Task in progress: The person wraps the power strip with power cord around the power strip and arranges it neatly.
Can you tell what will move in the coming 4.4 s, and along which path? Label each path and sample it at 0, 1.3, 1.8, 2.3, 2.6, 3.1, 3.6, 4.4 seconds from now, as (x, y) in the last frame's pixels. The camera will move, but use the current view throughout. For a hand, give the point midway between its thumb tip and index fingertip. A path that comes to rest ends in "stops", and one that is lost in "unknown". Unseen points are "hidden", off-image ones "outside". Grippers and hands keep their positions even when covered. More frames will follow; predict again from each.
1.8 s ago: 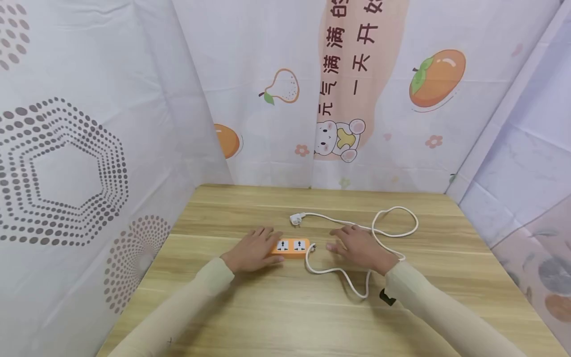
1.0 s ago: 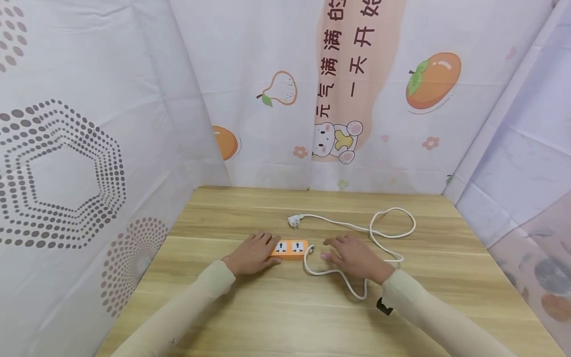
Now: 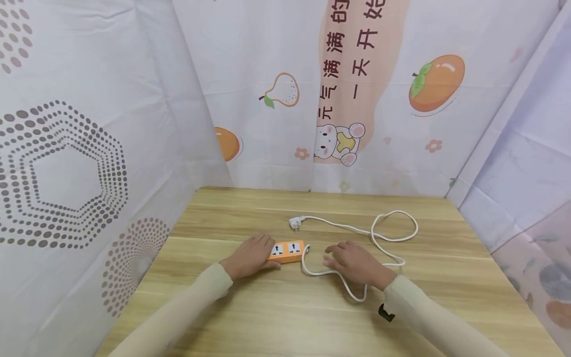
orange power strip with white cord: (285, 252) (285, 249) (287, 249) (288, 248) (289, 248) (289, 249) (293, 248) (296, 269)
left hand: (275, 259) (276, 259) (277, 261) (279, 259) (280, 258) (279, 261) (287, 254) (291, 275)
right hand: (325, 259) (320, 265) (310, 269) (309, 270) (307, 267) (307, 267) (308, 274) (320, 272)

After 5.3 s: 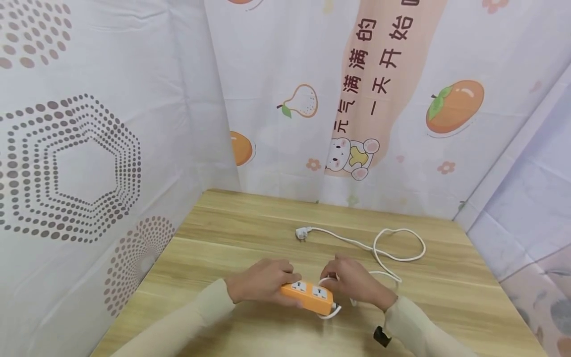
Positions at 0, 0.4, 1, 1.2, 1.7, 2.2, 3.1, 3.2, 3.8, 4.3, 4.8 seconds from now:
orange power strip with white cord: (307, 296) (305, 287) (300, 263) (298, 262) (301, 255) (301, 263) (303, 284) (304, 286) (309, 295) (308, 292) (307, 288)
left hand: (295, 302) (295, 291) (297, 265) (295, 261) (297, 257) (298, 262) (300, 285) (301, 288) (306, 298) (305, 295) (301, 292)
right hand: (319, 287) (316, 276) (315, 264) (316, 262) (320, 275) (321, 278) (327, 284) (327, 285) (324, 284) (324, 280) (322, 277)

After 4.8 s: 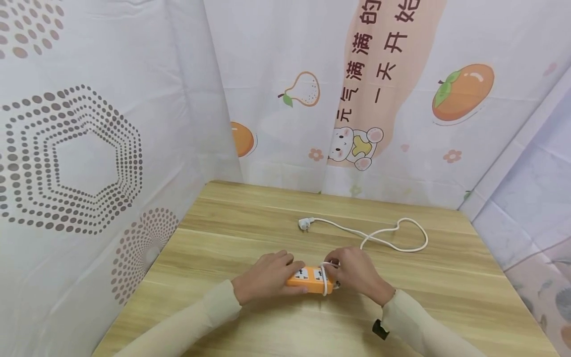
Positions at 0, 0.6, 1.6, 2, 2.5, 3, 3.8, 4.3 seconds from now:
orange power strip with white cord: (309, 279) (302, 273) (300, 257) (301, 254) (299, 253) (300, 252) (302, 256) (304, 262)
left hand: (303, 282) (295, 278) (290, 263) (292, 261) (292, 259) (293, 258) (297, 260) (299, 267)
right hand: (324, 268) (317, 270) (317, 267) (319, 274) (317, 277) stops

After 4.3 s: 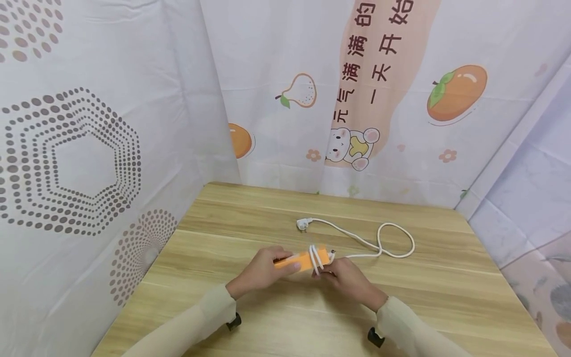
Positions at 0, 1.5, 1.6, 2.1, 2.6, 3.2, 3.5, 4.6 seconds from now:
orange power strip with white cord: (302, 262) (306, 285) (307, 286) (308, 291) (309, 293) (308, 290) (306, 286) (303, 280)
left hand: (297, 267) (301, 287) (301, 288) (302, 291) (301, 295) (299, 295) (298, 290) (293, 286)
right hand: (313, 280) (320, 280) (320, 280) (317, 274) (317, 274) (315, 273) (316, 271) (315, 267)

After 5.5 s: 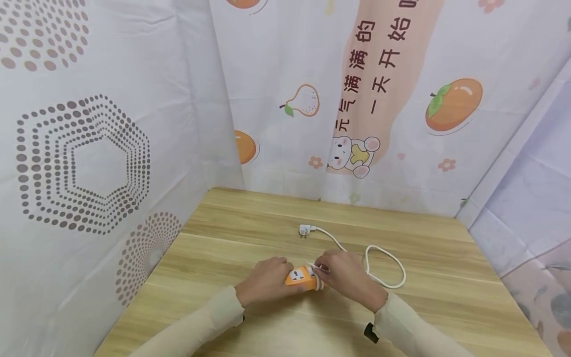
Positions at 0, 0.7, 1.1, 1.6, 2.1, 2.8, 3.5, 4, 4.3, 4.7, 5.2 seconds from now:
orange power strip with white cord: (302, 278) (300, 273) (300, 271) (302, 268) (300, 261) (300, 259) (295, 252) (302, 255) (305, 257) (307, 261) (311, 269)
left hand: (296, 289) (294, 284) (293, 282) (293, 279) (291, 272) (291, 270) (287, 264) (295, 266) (299, 269) (302, 272) (305, 280)
right hand: (313, 272) (314, 275) (314, 276) (314, 279) (316, 278) (320, 282) (319, 289) (320, 290) stops

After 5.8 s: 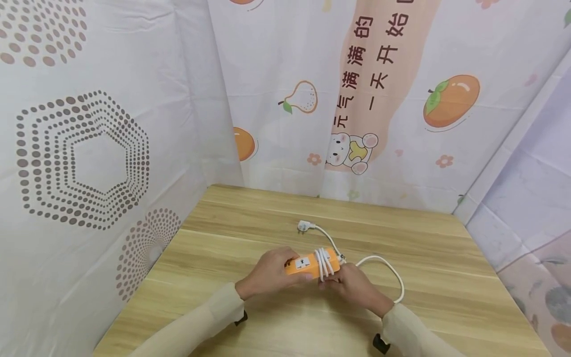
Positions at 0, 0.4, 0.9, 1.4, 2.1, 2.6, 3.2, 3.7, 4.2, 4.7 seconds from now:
orange power strip with white cord: (311, 265) (310, 262) (313, 284) (313, 295) (311, 293) (311, 302) (311, 298) (310, 303) (310, 301) (310, 306)
left hand: (305, 275) (305, 273) (306, 292) (304, 302) (301, 301) (300, 307) (299, 303) (297, 309) (297, 307) (297, 312)
right hand: (320, 288) (321, 282) (332, 285) (322, 284) (320, 282) (319, 279) (322, 274) (321, 274) (321, 273) (323, 264)

